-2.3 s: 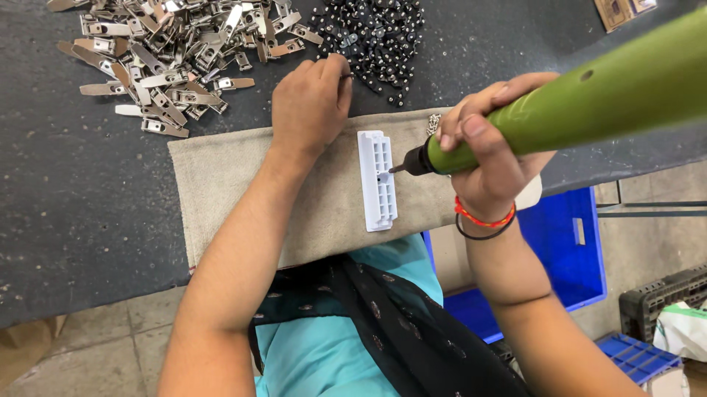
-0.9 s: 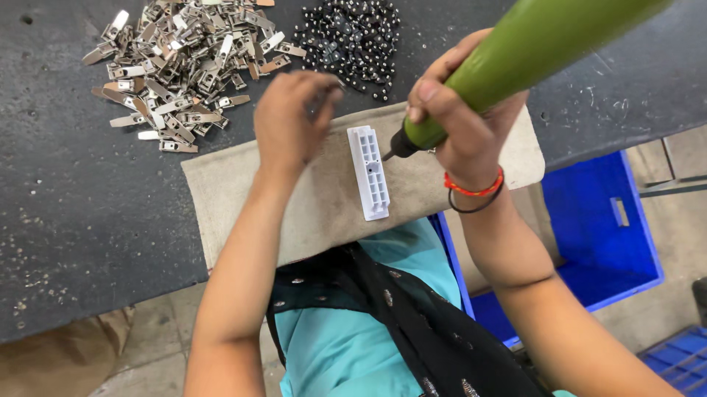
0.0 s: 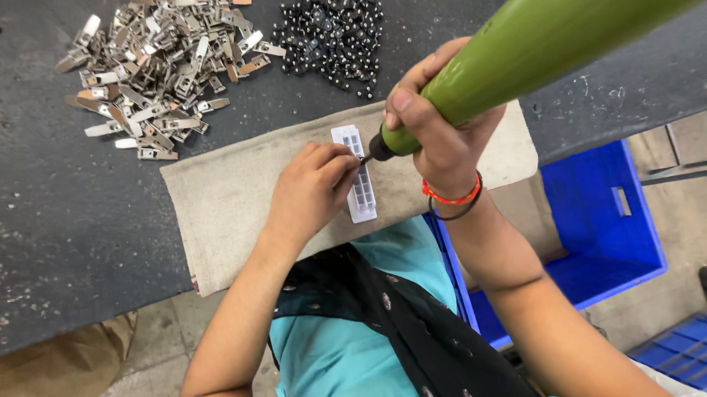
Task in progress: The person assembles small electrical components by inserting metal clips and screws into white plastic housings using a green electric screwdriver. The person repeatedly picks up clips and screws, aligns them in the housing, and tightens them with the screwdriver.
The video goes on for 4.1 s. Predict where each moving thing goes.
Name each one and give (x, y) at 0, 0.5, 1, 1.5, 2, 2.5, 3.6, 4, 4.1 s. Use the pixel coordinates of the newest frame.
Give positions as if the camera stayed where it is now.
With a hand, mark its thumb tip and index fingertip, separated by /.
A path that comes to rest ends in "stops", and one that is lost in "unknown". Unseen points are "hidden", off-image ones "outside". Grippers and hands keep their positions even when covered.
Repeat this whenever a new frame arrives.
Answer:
green electric screwdriver: (508, 61) (498, 56) (496, 65) (471, 58) (483, 66) (483, 64) (491, 66) (508, 60) (509, 60)
small black two-screw piece: (360, 162) (363, 160) (364, 160) (359, 153) (362, 156) (365, 153) (370, 160) (373, 154) (372, 154)
left hand: (355, 174)/(355, 164) (358, 173)/(357, 162) (359, 172)/(357, 162) (381, 182)/(345, 135) (371, 172)/(353, 144) (359, 161)/(354, 147) (403, 206)/(355, 142) (375, 160)/(371, 146) (371, 162)/(367, 148)
right hand: (406, 93)/(431, 76) (392, 89)/(418, 71) (379, 108)/(410, 76) (409, 64)/(426, 49) (413, 78)/(438, 56) (414, 80)/(437, 55) (413, 90)/(443, 52) (450, 69)/(470, 42) (448, 70)/(468, 43)

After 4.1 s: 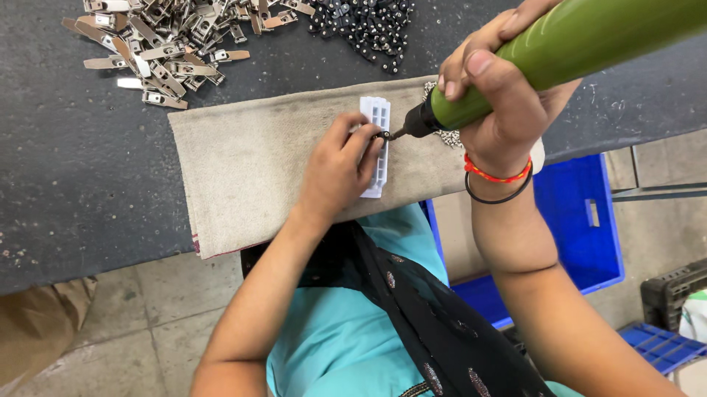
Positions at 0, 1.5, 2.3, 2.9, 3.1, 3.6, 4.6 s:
green electric screwdriver: (547, 51) (554, 37) (534, 51) (524, 63) (518, 65) (514, 59) (556, 11)
white plastic housing: (374, 148) (368, 146) (369, 151) (376, 153) (376, 154) (378, 153) (357, 131)
small black two-screw piece: (381, 136) (368, 135) (375, 135) (379, 142) (380, 141) (380, 143) (351, 113)
left hand: (379, 143)/(377, 128) (382, 201)/(367, 93) (372, 148)/(373, 122) (392, 211)/(379, 101) (393, 206)/(380, 100) (391, 206)/(374, 95) (376, 180)/(346, 65)
right hand: (484, 54)/(508, 28) (473, 47)/(501, 21) (468, 48)/(493, 32) (469, 60)/(493, 45) (462, 61)/(489, 45) (437, 69)/(464, 48) (570, 24)/outside

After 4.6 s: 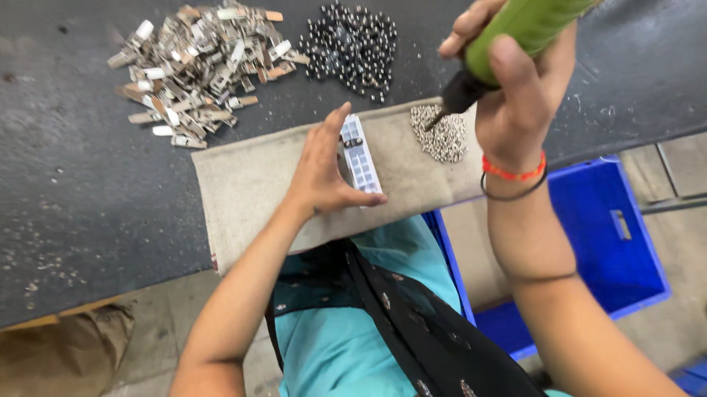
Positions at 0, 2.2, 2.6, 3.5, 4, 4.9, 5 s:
green electric screwdriver: (508, 35) outside stops
white plastic housing: (359, 158) (343, 157) (342, 156) (364, 186) (355, 186) stops
metal clip: (242, 101) (242, 101) (242, 101) (242, 101) (242, 101) (262, 110) (316, 114)
left hand: (382, 202)/(345, 101) (466, 353)/(480, 336) (401, 252)/(388, 219) (380, 188)/(344, 153) (391, 185)/(347, 164) stops
right hand: (518, 44)/(510, 15) (349, 186)/(353, 149) (350, 181)/(354, 146) (369, 159)/(353, 152) (265, 122)/(262, 108) (280, 124)/(279, 116) (333, 129)/(328, 120)

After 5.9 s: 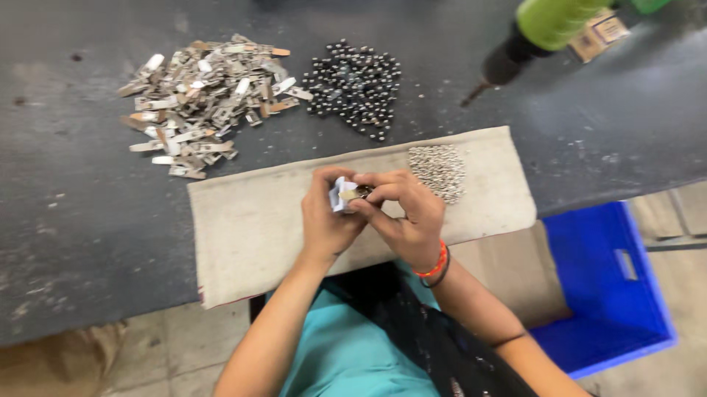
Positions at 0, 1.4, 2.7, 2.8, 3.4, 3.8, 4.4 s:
white plastic housing: (344, 195) (345, 210) (345, 202) (359, 202) (388, 217) (384, 214) (382, 206)
metal clip: (359, 193) (359, 210) (351, 192) (364, 191) (391, 206) (387, 204) hidden
small silver screw: hidden hidden hidden hidden (423, 199) (387, 204) (382, 191)
left hand: (376, 196)/(345, 175) (337, 209)/(355, 187) (326, 174)/(346, 177) (335, 170)/(356, 174) (384, 191)/(388, 197) (380, 183)/(386, 188) (373, 173)/(383, 178)
right hand: (356, 205)/(373, 196) (364, 223)/(364, 206) (419, 197)/(421, 192) (419, 197)/(421, 192) (424, 201)/(426, 192) (394, 211)/(392, 201) (396, 203)/(385, 192)

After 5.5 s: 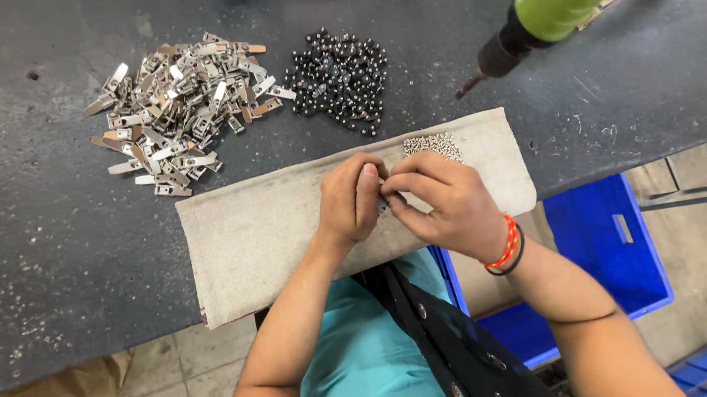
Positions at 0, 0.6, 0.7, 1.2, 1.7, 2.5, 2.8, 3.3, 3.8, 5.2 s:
green electric screwdriver: (541, 20) (541, 20) (541, 20) (541, 20) (621, 96) (578, 128) (575, 122) (566, 93) (459, 64) (512, 21)
white plastic housing: (382, 202) (378, 198) (379, 196) (378, 195) (384, 192) (387, 193) (388, 194) (394, 193) (366, 180) (334, 206)
metal clip: hidden hidden hidden (381, 191) (386, 189) (387, 190) (389, 191) (395, 191) (369, 177) hidden
small silver screw: (382, 185) (377, 180) (376, 180) (378, 188) (384, 186) (388, 185) (388, 185) (392, 186) (368, 174) hidden
left hand: (371, 167)/(381, 170) (366, 162)/(376, 167) (363, 160)/(376, 166) (365, 164)/(377, 171) (370, 162)/(380, 169) (373, 160)/(382, 167) (374, 160)/(384, 168) (379, 158)/(388, 170) (340, 155)/(371, 158) (340, 206)/(344, 190)
right hand: (392, 198)/(387, 187) (400, 197)/(382, 185) (401, 199)/(383, 188) (465, 194)/(462, 182) (577, 91)/(567, 89) (526, 134)/(524, 118) (513, 132)/(514, 116) (464, 119)/(489, 105) (425, 73)/(426, 55) (383, 201)/(386, 178)

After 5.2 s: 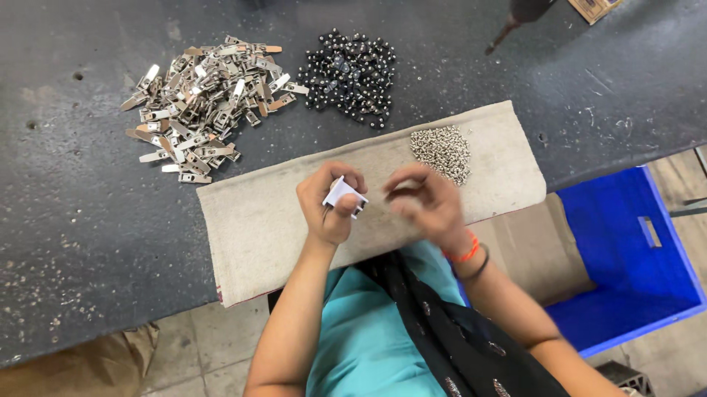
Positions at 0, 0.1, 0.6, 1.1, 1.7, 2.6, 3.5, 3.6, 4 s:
white plastic housing: (345, 197) (353, 188) (368, 185) (372, 186) (369, 188) (371, 189) (364, 188) stops
metal clip: (295, 88) (295, 88) (299, 86) (373, 119) (367, 185) stops
left hand: (349, 196)/(355, 184) (332, 187)/(359, 178) (345, 172)/(372, 176) (346, 180)/(375, 179) (343, 171)/(373, 165) (359, 167)/(370, 176) (350, 180)/(369, 184) (347, 180)/(368, 184) (353, 184)/(369, 184)
right hand: (393, 195)/(396, 173) (399, 152)/(398, 141) (307, 88)/(307, 82) (394, 118)/(392, 112) (374, 177)/(354, 166) (374, 209)/(384, 187) (373, 204)/(378, 192) stops

